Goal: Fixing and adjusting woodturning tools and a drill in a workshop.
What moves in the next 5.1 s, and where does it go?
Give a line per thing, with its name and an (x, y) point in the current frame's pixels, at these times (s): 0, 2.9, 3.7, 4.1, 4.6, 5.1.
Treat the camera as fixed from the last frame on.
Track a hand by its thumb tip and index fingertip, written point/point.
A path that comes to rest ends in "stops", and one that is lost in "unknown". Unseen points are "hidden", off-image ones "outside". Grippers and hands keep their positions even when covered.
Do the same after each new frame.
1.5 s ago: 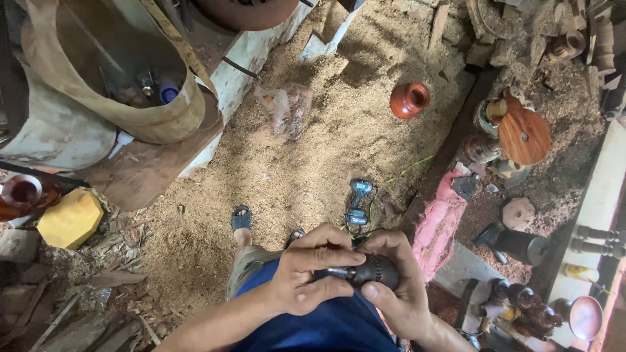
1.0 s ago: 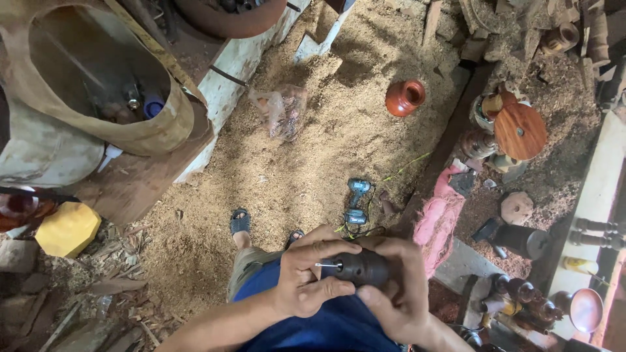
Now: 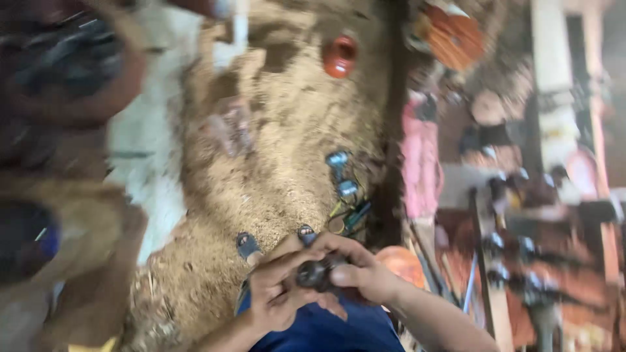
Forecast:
dark metal drill chuck with bit: (317, 274) hidden hidden hidden (384, 8) (425, 13)
glossy red-brown wooden bowl: hidden (434, 5) outside outside (397, 11) (438, 20)
left hand: (319, 292)/(319, 253) (448, 10)/(441, 18) (413, 4)/(405, 6) outside (388, 6)/(384, 16) (434, 17)/(423, 21)

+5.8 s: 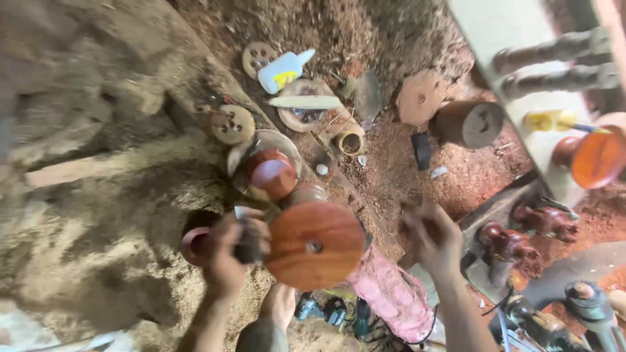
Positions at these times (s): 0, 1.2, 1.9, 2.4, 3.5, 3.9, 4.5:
dark metal drill chuck with bit: (247, 242) hidden outside outside outside outside outside
small metal chuck key: (407, 207) hidden outside outside hidden hidden hidden
left hand: (231, 227)/(257, 221) outside outside outside outside outside outside

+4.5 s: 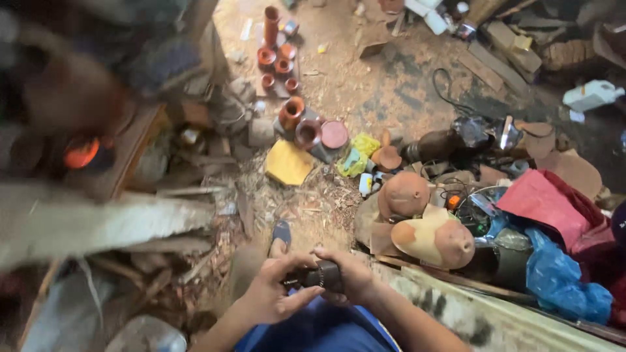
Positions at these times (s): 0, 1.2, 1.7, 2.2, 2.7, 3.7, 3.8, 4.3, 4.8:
dark metal drill chuck with bit: (323, 277) outside outside outside outside outside outside outside outside
black and red battery pack: (288, 51) (288, 51) (288, 51) (288, 51) (291, 55) (339, 1) outside (357, 6) (364, 16)
left hand: (317, 293)/(315, 264) (380, 6)/(370, 7) outside outside (290, 22)/(283, 14) outside outside outside outside/(339, 5)
right hand: (324, 247)/(310, 267) outside outside outside outside outside outside outside outside

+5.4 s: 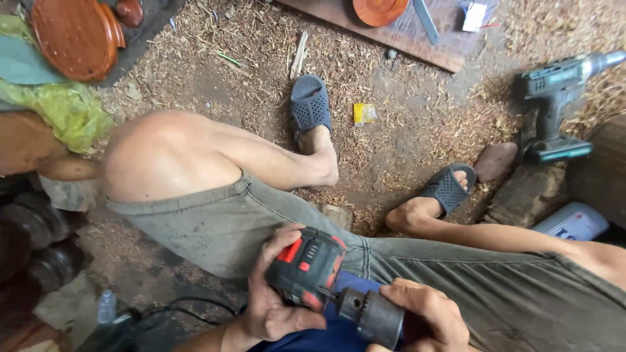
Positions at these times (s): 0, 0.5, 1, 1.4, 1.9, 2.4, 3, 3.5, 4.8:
dark metal drill chuck with bit: (372, 315) (417, 309) (412, 319) (408, 315) (414, 306) (414, 306) (414, 303) outside outside
black and red battery pack: (306, 268) (351, 265) (350, 272) (350, 273) (354, 272) (355, 269) (355, 269) (416, 315) (431, 328)
left hand: (319, 327)/(294, 233) (373, 322)/(353, 240) (366, 324)/(362, 252) (366, 314)/(361, 249) (371, 303)/(366, 244) (372, 301)/(368, 242) (372, 300)/(369, 240) outside/(442, 280) outside/(484, 304)
right hand: (376, 345)/(395, 293) (439, 333)/(422, 295) (414, 351)/(419, 300) (390, 341)/(425, 303) (420, 330)/(414, 285) (398, 319)/(428, 297) (414, 327)/(433, 286) outside outside

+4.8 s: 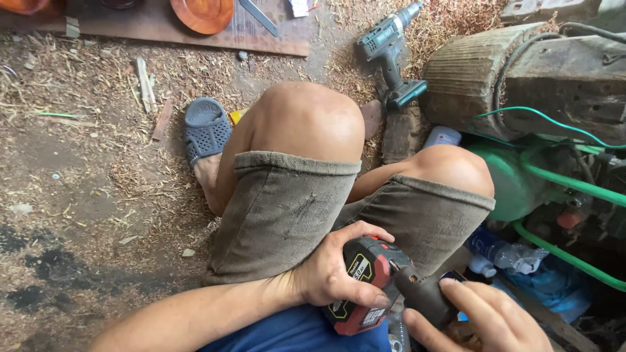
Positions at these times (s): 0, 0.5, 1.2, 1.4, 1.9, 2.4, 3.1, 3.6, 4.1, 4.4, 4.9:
dark metal drill chuck with bit: (426, 294) (421, 294) (431, 294) (431, 294) (433, 298) (440, 295) (439, 298) (445, 303) (476, 335) (426, 310) (414, 302)
black and red battery pack: (362, 284) (367, 283) (380, 275) (381, 275) (383, 276) (384, 275) (385, 272) (388, 271) (388, 276) (399, 283) (382, 286)
left hand: (380, 306)/(389, 242) (382, 302)/(389, 240) (393, 306)/(390, 233) (394, 305)/(391, 233) (394, 306)/(393, 233) (396, 306)/(394, 233) (400, 309)/(397, 235) (401, 311)/(398, 235) (379, 263)/(396, 238) (398, 328)/(400, 256) (386, 334)/(384, 266)
right hand: (429, 317)/(412, 308) (419, 316)/(430, 272) (436, 321)/(440, 279) (433, 320)/(455, 275) (441, 320)/(458, 280) (421, 324)/(464, 277) (417, 316)/(461, 271) (416, 310)/(458, 271) (442, 321)/(453, 282) (399, 350)/(407, 245) (381, 326)/(395, 252)

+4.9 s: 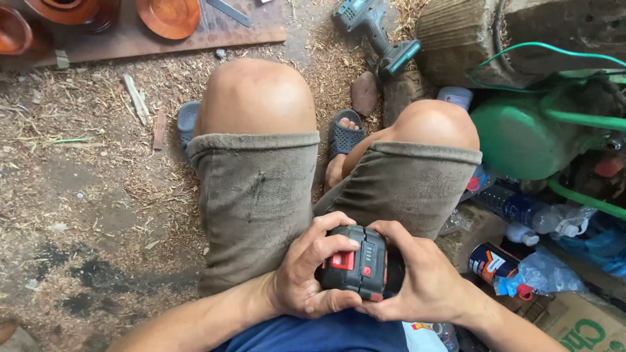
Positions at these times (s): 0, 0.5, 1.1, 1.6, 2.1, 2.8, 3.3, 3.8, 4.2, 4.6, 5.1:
dark metal drill chuck with bit: (394, 276) (395, 272) (350, 262) (322, 346) outside outside outside outside outside outside (303, 347)
black and red battery pack: (354, 262) (356, 265) (233, 326) outside outside outside outside outside outside outside outside
left hand: (355, 310)/(350, 242) (352, 317)/(344, 234) outside/(205, 297) outside outside outside outside outside outside outside outside
right hand: (362, 304)/(370, 227) (368, 305)/(364, 230) (360, 294)/(337, 245) (307, 324)/(307, 329) outside outside outside outside outside outside outside

